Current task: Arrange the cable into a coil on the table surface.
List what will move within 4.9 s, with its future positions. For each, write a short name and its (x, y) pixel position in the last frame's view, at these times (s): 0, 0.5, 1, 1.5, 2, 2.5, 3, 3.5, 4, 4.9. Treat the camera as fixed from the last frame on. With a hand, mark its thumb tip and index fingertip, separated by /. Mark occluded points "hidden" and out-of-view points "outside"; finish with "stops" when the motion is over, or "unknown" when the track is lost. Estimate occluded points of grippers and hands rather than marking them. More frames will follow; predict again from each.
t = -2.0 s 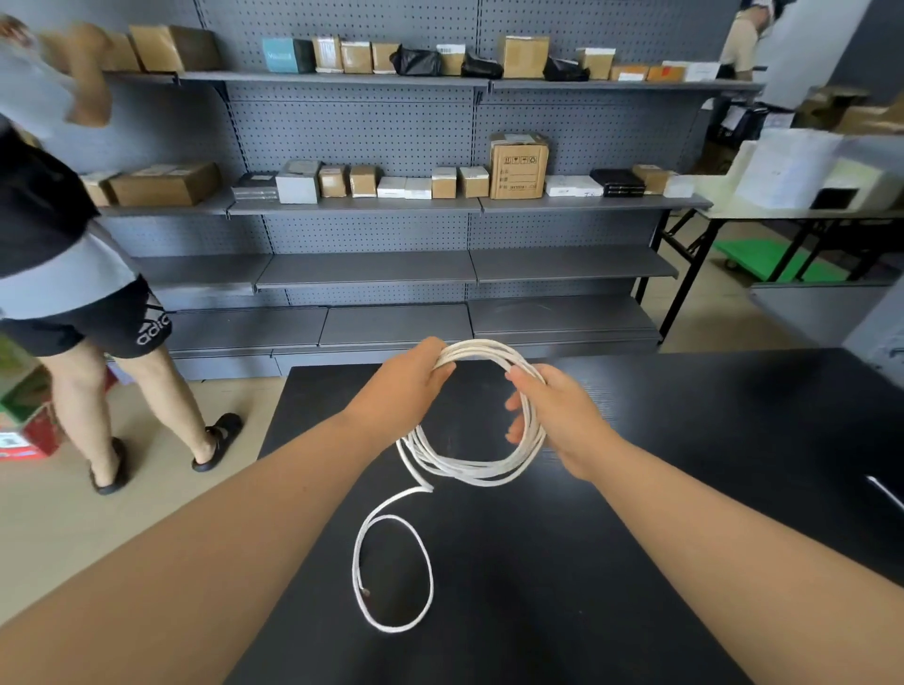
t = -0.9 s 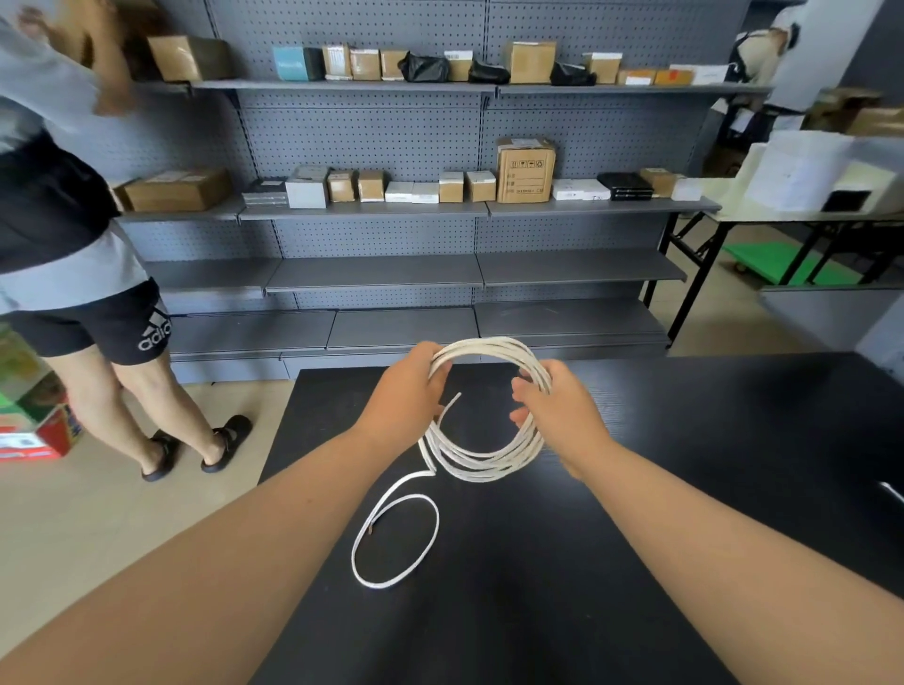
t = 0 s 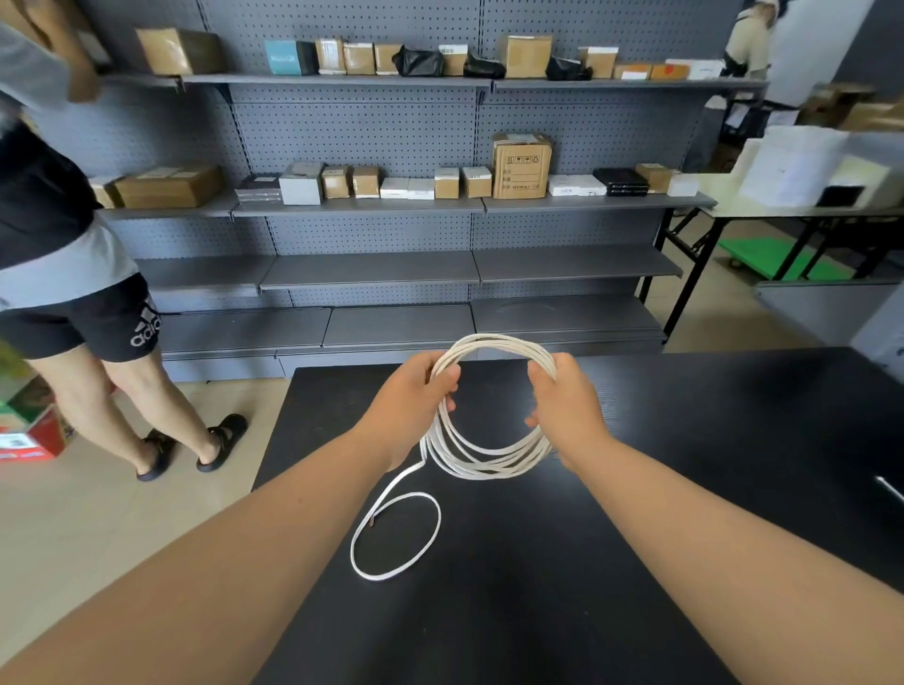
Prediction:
white cable: (486, 412) (473, 441) (478, 440) (480, 457) (482, 426) (470, 426) (484, 397) (483, 419) (478, 436) (481, 404)
left hand: (452, 360)/(460, 365) (475, 374)/(475, 387) (477, 378)/(476, 348) (484, 403)/(478, 355) (470, 387)/(462, 379) (465, 358)/(449, 373) (457, 372)/(462, 372) (465, 356)/(457, 368) (465, 367)/(458, 385) (432, 355)/(434, 375)
right hand: (536, 358)/(532, 369) (493, 372)/(494, 362) (505, 361)/(505, 368) (488, 386)/(492, 382) (533, 351)/(528, 366) (495, 372)/(497, 336) (535, 335)/(532, 335) (513, 362)/(527, 335) (489, 364)/(490, 361) (527, 344)/(520, 365)

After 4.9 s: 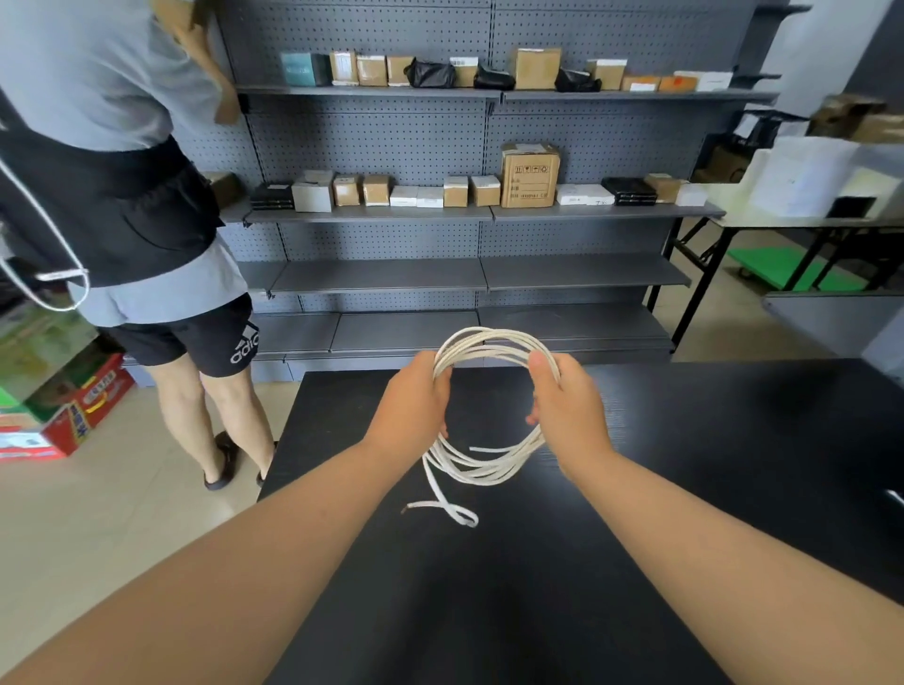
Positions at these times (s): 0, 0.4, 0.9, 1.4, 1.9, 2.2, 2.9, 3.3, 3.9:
white cable: (489, 410) (475, 425) (489, 415) (500, 388) (489, 408) (490, 414) (510, 391) stops
left hand: (441, 360)/(442, 380) (469, 359)/(459, 374) (475, 375)/(470, 380) (441, 346)/(444, 363) (452, 349)/(451, 365) (464, 351)/(464, 363) (456, 412)/(482, 363) (468, 434)/(482, 356) (459, 370)/(471, 373)
right hand: (534, 351)/(527, 371) (487, 390)/(501, 339) (519, 356)/(521, 359) (537, 362)/(538, 365) (498, 376)/(522, 323) (513, 350)/(523, 364) (561, 333)/(561, 356) stops

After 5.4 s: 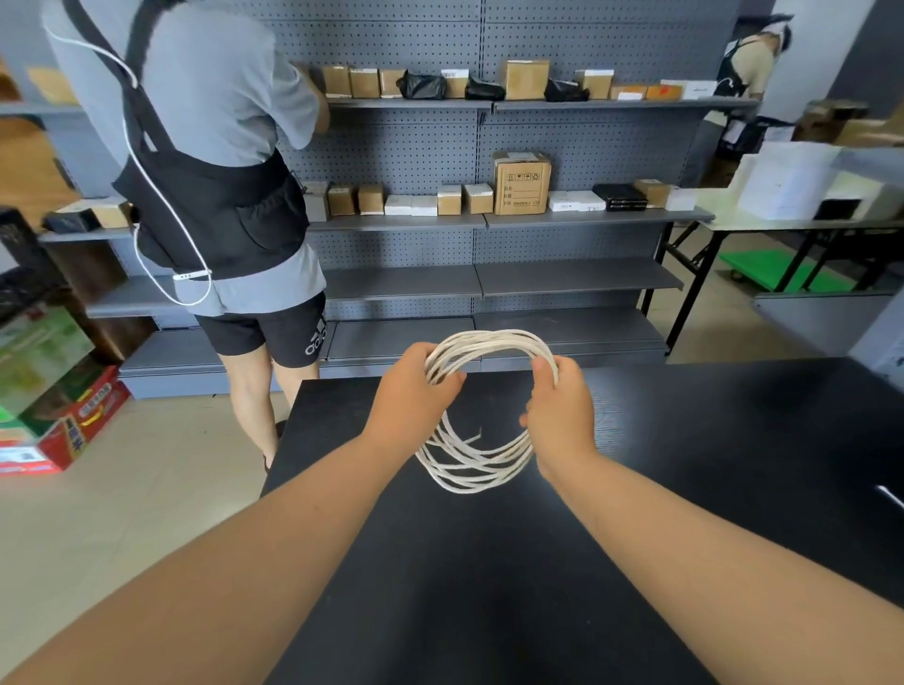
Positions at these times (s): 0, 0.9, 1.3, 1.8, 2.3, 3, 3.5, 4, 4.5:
white cable: (484, 411) (470, 418) (487, 395) (475, 388) (464, 397) (504, 381) (477, 363) (468, 396) (460, 422)
left hand: (460, 364)/(450, 359) (462, 377)/(455, 369) (455, 381)/(462, 375) (433, 344)/(452, 342) (456, 341)/(471, 344) (500, 444)/(474, 326) (454, 378)/(470, 315) (445, 415)/(454, 327) (442, 424)/(450, 398)
right hand: (540, 354)/(528, 364) (508, 353)/(507, 360) (543, 344)/(537, 361) (500, 386)/(515, 345) (508, 344)/(504, 338) (555, 331)/(549, 335) (521, 321)/(516, 334) (477, 369)/(483, 371) (466, 408)/(478, 413)

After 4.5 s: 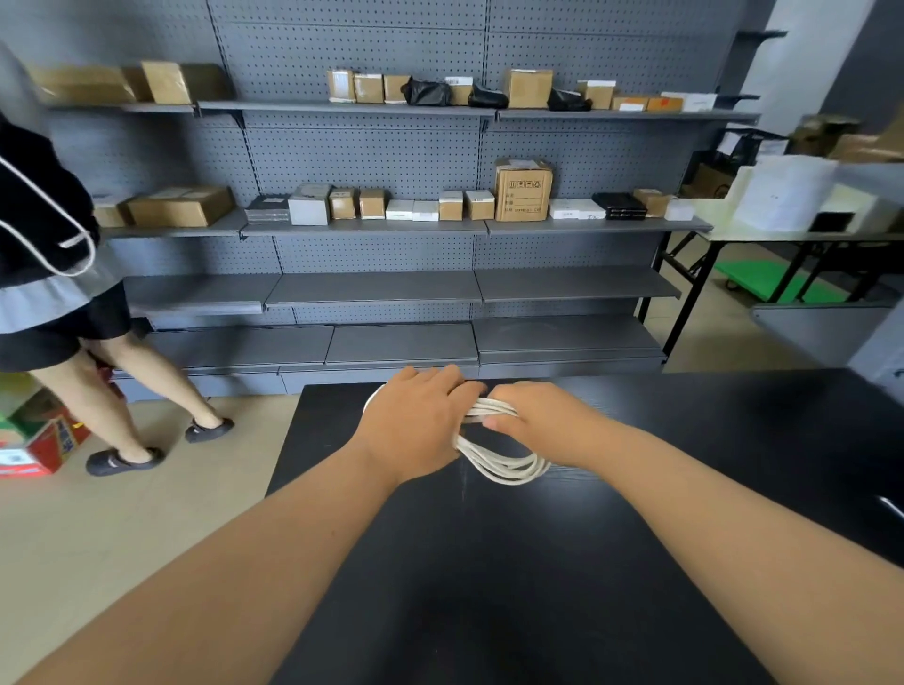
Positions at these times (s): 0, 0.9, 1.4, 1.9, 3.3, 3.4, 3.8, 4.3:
white cable: (473, 431) (445, 437) (434, 448) (438, 445) (724, 462) (739, 462) (782, 471) (796, 459)
left hand: (454, 433)/(462, 407) (414, 430)/(423, 431) (395, 440)/(401, 431) (401, 433)/(404, 429) (693, 460)/(686, 454) (710, 456)/(697, 450) (746, 459)/(731, 446) (767, 448)/(755, 437)
right hand: (480, 417)/(491, 422) (460, 455)/(464, 416) (463, 447)/(464, 440) (466, 453)/(466, 453) (768, 467)/(757, 462) (781, 470)/(769, 463) (818, 484)/(815, 480) (896, 498)/(883, 450)

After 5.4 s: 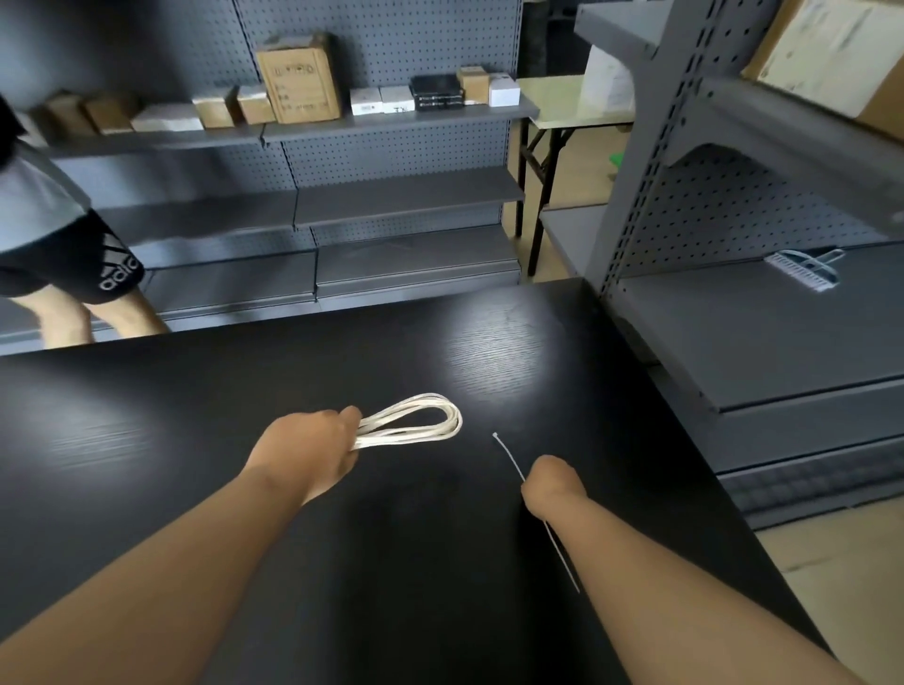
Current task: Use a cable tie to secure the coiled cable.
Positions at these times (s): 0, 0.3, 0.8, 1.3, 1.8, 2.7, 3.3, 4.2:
white cable: (384, 427) (351, 396) (278, 367) (219, 348) (214, 345) (334, 365) (330, 363) (321, 357)
white cable tie: (541, 511) (482, 448) (390, 414) (345, 400) (338, 399) (330, 426) (339, 421) (324, 387)
left hand: (355, 435)/(347, 427) (323, 414)/(314, 412) (246, 390)/(235, 389) (186, 372)/(173, 374) (180, 369)/(167, 371) (301, 391)/(292, 396) (310, 394)/(323, 366) (306, 397)/(306, 388)
right hand: (530, 488)/(532, 490) (482, 430)/(473, 437) (382, 392)/(376, 388) (338, 382)/(335, 374) (331, 374)/(326, 370) (324, 409)/(314, 394) (334, 408)/(327, 391) (332, 391)/(337, 380)

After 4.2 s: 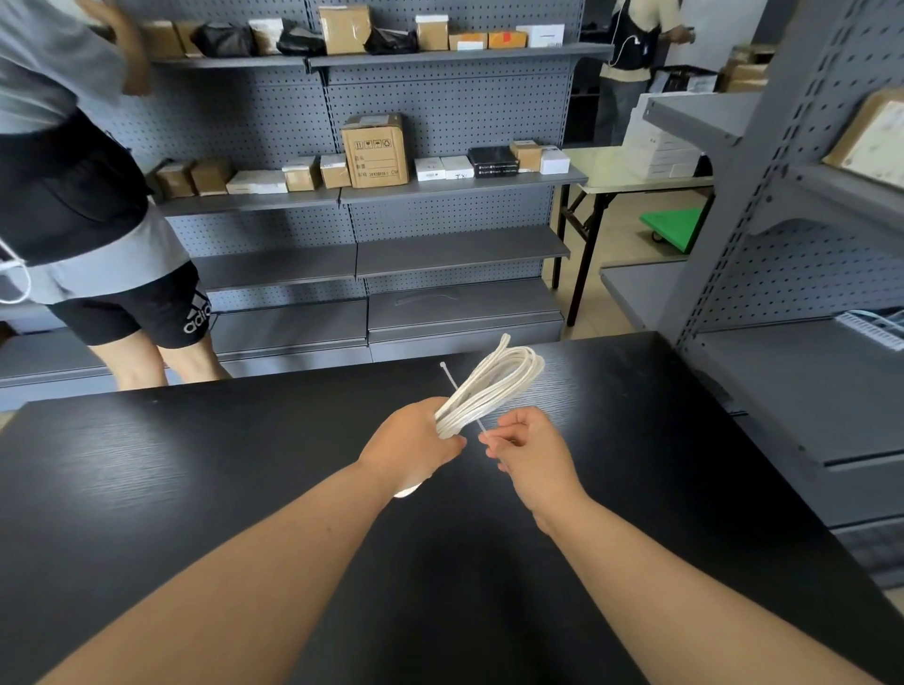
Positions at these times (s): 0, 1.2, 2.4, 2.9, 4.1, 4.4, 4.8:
white cable: (473, 400) (466, 377) (469, 398) (470, 394) (477, 481) (474, 489) (478, 496)
white cable tie: (482, 428) (465, 402) (483, 412) (483, 380) (492, 486) stops
left hand: (461, 436)/(459, 428) (442, 410)/(462, 394) (480, 437)/(487, 410) (489, 400)/(488, 400) (481, 502)/(482, 469) (481, 502)/(480, 472) (471, 468)/(479, 473)
right hand: (485, 431)/(495, 422) (475, 422)/(471, 398) (486, 384)/(482, 388) (484, 377)/(488, 368) (492, 462)/(486, 453) (499, 470)/(486, 466) (485, 472)/(486, 480)

